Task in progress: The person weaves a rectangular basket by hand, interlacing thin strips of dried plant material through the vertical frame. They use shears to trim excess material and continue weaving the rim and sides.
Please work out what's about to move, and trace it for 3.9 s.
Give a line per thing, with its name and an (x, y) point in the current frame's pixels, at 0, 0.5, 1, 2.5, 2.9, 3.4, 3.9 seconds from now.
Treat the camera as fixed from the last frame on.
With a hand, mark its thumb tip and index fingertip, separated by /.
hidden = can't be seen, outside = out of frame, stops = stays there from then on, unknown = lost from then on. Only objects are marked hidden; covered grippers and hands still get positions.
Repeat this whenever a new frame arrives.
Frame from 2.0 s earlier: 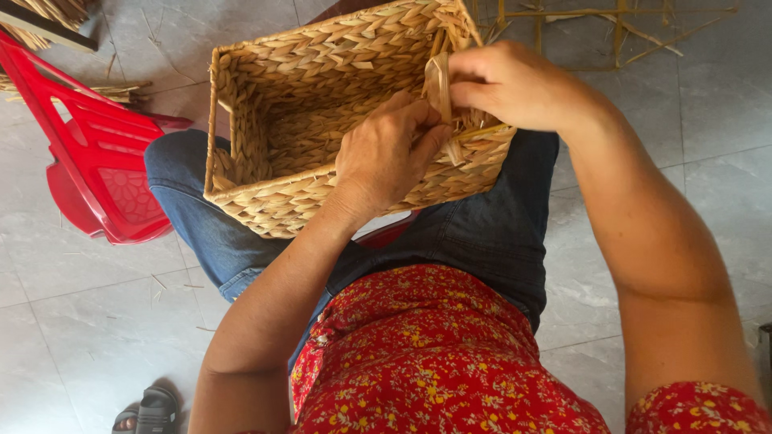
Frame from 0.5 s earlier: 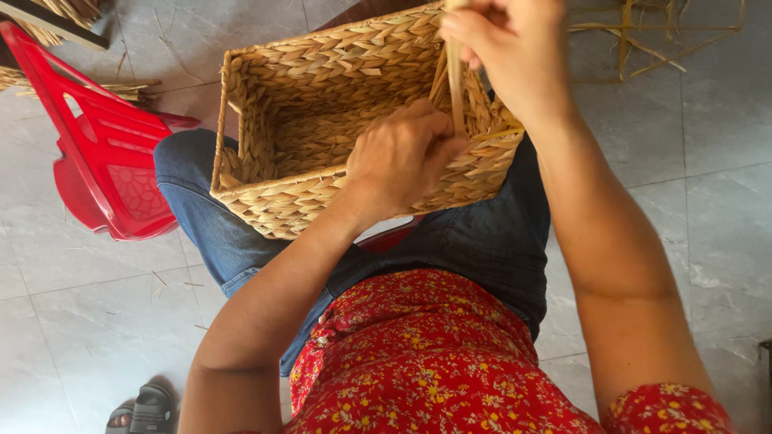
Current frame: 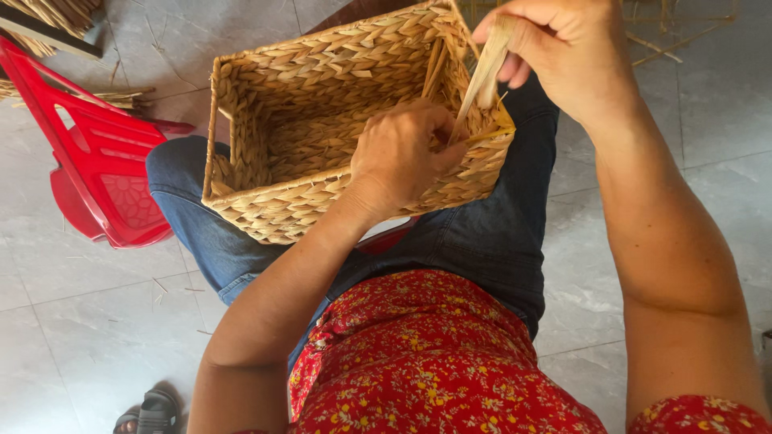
flat dried weaving strip: (485, 75) (465, 88) (462, 93) (454, 90) (460, 89) (476, 195) (552, 213)
left hand: (460, 151)/(442, 146) (457, 154)/(440, 137) (455, 156)/(437, 133) (449, 137)/(442, 139) (449, 129)/(441, 139) (457, 128)/(443, 140) (447, 150)/(448, 140)
right hand: (494, 14)/(481, 25) (463, 65)/(454, 72) (464, 77)/(455, 87) (469, 126)/(470, 110) (467, 154)/(476, 147) (494, 179)/(478, 175) (510, 199)/(510, 196)

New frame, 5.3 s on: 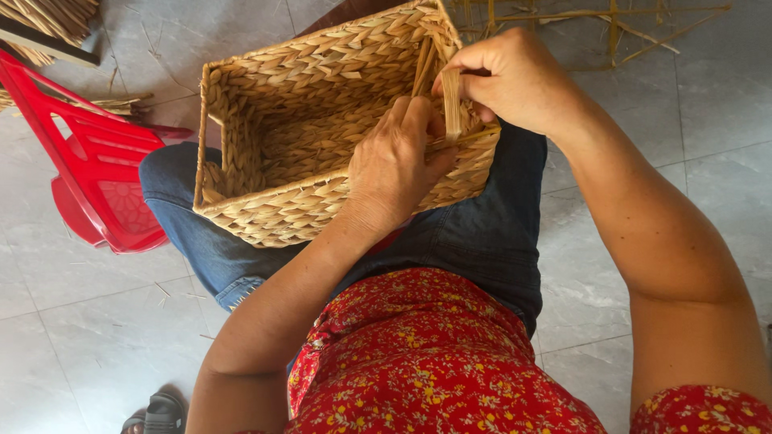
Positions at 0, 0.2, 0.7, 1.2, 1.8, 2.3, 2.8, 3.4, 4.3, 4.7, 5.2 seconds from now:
flat dried weaving strip: (452, 99) (456, 100) (459, 121) (488, 179) (488, 78) (468, 55) (482, 92) (470, 104) (476, 112) (536, 170) (524, 77)
left hand: (449, 154)/(427, 131) (451, 154)/(430, 131) (457, 134)/(447, 136) (461, 129)/(448, 127) (452, 154)/(459, 138) (463, 127)/(453, 131) (475, 145)/(457, 134) (464, 149)/(451, 133) (466, 122)/(459, 132) (464, 134)/(454, 134) (465, 158)/(471, 131)
right hand: (447, 77)/(439, 83) (459, 84)/(446, 92) (473, 142)/(475, 126) (538, 178)/(537, 178) (521, 23)/(512, 45) outside (474, 106)/(472, 100) (469, 125)/(467, 114) (484, 158)/(488, 146) (601, 180)/(603, 181) (575, 68)/(575, 72)

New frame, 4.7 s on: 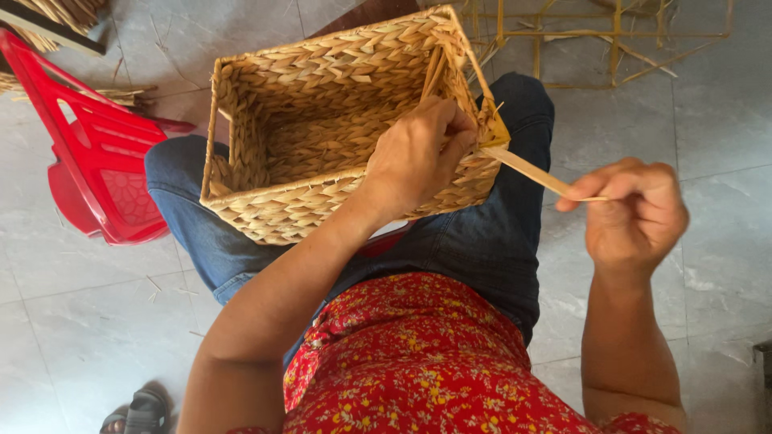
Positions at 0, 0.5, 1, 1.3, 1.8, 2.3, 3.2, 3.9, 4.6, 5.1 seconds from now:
rectangular woven basket: (350, 125) (355, 131) (350, 130) (351, 128) (350, 129) (351, 130) (347, 133) (356, 149) (346, 140) (349, 134)
flat dried weaving strip: (539, 176) (532, 84) (525, 70) (521, 66) (519, 69) (512, 68) (531, 54) (510, 81) (489, 127) (478, 135)
left hand: (471, 137)/(460, 137) (469, 161)/(477, 134) (340, 195)/(312, 187) (391, 196)/(362, 166) (418, 173)/(386, 163) (469, 159)/(445, 145) (487, 148)/(472, 130) (483, 165)/(474, 161) (479, 168)/(462, 155) (471, 177)/(455, 148)
right hand: (602, 187)/(604, 190) (583, 78)/(583, 82) (599, 29)/(586, 30) (594, 27)/(584, 22) (588, 30)/(580, 22) (582, 32)/(575, 24) (582, 23)/(579, 22) (537, 77)/(542, 60) (501, 99)/(495, 97) (491, 116)/(484, 111)

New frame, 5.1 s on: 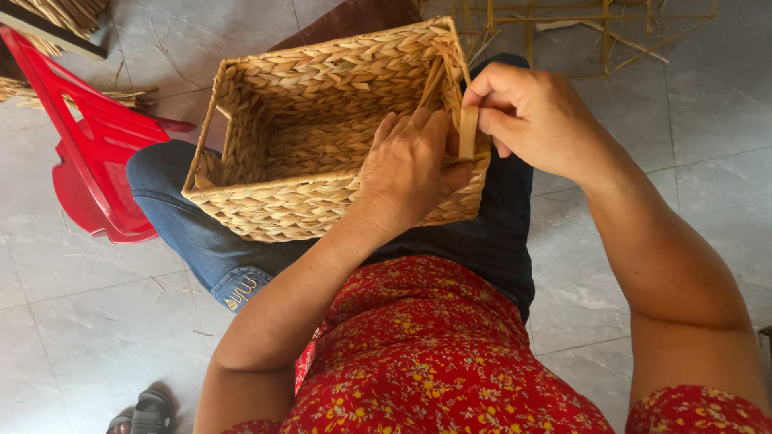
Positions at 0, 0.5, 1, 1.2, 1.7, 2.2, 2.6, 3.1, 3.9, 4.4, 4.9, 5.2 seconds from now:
rectangular woven basket: (340, 133) (336, 133) (336, 136) (335, 135) (344, 136) (336, 136) (337, 134) (341, 136) (339, 136) (337, 135) (321, 147) (363, 161)
flat dried weaving strip: (468, 130) (461, 130) (465, 132) (481, 168) (513, 116) (480, 102) (480, 119) (478, 137) (479, 150) (517, 166) (454, 118) (433, 125)
left hand: (463, 172)/(446, 144) (460, 164)/(444, 142) (459, 143)/(449, 145) (460, 144)/(443, 142) (468, 160)/(466, 149) (478, 149)/(463, 147) (467, 165)/(459, 142) (468, 163)/(455, 134) (483, 142)/(456, 148) (471, 165)/(473, 151) (482, 156)/(459, 151) (436, 176)/(416, 185)
right hand: (481, 111)/(474, 106) (469, 119)/(461, 110) (467, 173)/(473, 161) (498, 177)/(509, 177) (552, 58)/(566, 67) (478, 92)/(475, 73) (492, 95)/(488, 94) (479, 122)/(469, 119) (470, 178)/(484, 169) (581, 157)/(589, 159) (457, 81)/(457, 74) (507, 11)/(486, 16)

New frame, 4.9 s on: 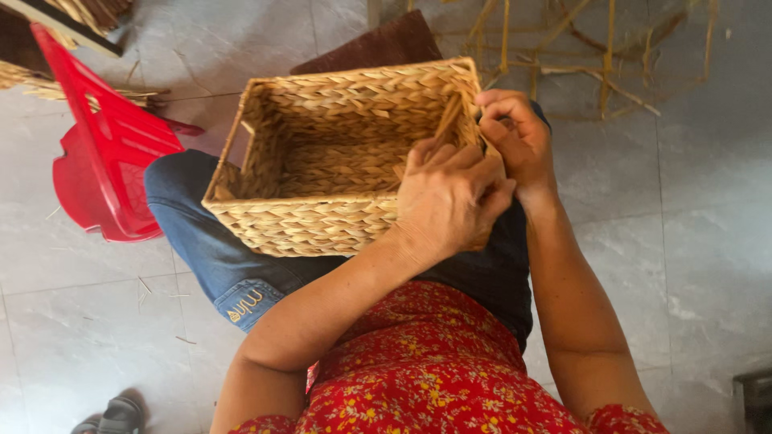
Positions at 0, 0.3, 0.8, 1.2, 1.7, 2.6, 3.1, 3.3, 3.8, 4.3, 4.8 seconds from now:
rectangular woven basket: (353, 159) (391, 178) (419, 174) (404, 164) (402, 164) (405, 163) (397, 168) (399, 168) (406, 169) (406, 172) (434, 148)
flat dried weaving strip: (491, 149) (482, 152) (345, 179) (366, 186) (333, 220) (333, 226) (343, 259) (346, 261) (336, 260) (319, 206) (284, 209)
left hand: (512, 187)/(491, 180) (477, 198)/(456, 203) (323, 200)/(314, 206) (341, 208)/(335, 211) (348, 235)/(333, 221) (354, 241)/(312, 236) (349, 269)/(334, 262) (319, 257)/(303, 237) (333, 242)/(329, 234) (323, 230)/(319, 238) (289, 221)/(288, 215)
right hand: (489, 119)/(489, 113) (541, 65)/(519, 67) (554, 182)/(551, 183) (453, 197)/(444, 188) (342, 211)/(329, 202) (347, 214)/(342, 208) (362, 224)/(346, 212) (358, 258)/(346, 246) (338, 277)/(334, 273) (394, 241)/(402, 221) (396, 228)/(402, 218)

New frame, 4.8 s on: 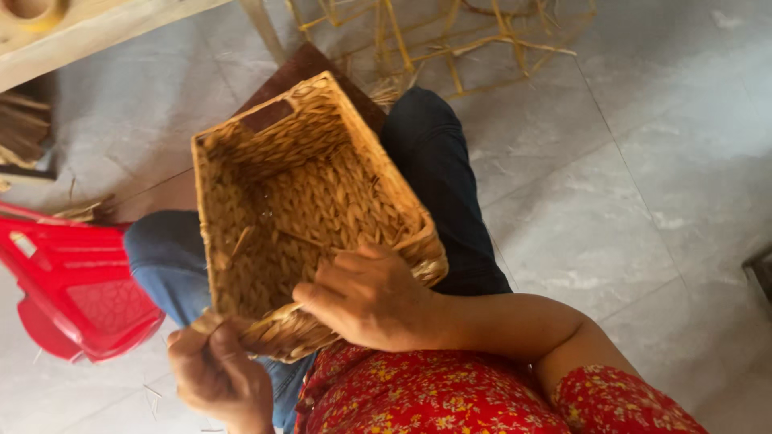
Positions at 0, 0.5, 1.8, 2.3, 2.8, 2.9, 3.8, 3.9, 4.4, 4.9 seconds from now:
rectangular woven basket: (311, 219) (293, 239) hidden hidden (243, 243) (253, 254) (302, 250) (315, 242) (313, 232) (313, 232)
flat dried weaving strip: (211, 322) (104, 312) hidden hidden hidden hidden (173, 344) (209, 336) hidden hidden
tied bundle of dried strips: (386, 92) (386, 92) (386, 92) (375, 81) (428, 18) (455, 33) (418, 69) (389, 77) (260, 189) outside
left hand: (220, 330)/(217, 325) (126, 338)/(140, 345) unknown
right hand: (308, 303)/(306, 294) (464, 244)/(451, 231) (404, 161)/(402, 153) (383, 139)/(383, 128) (447, 49)/(447, 45) (498, 38)/(505, 33) (472, 54)/(481, 46) (452, 54)/(461, 48) (392, 123)/(397, 107) (335, 195)/(330, 152)

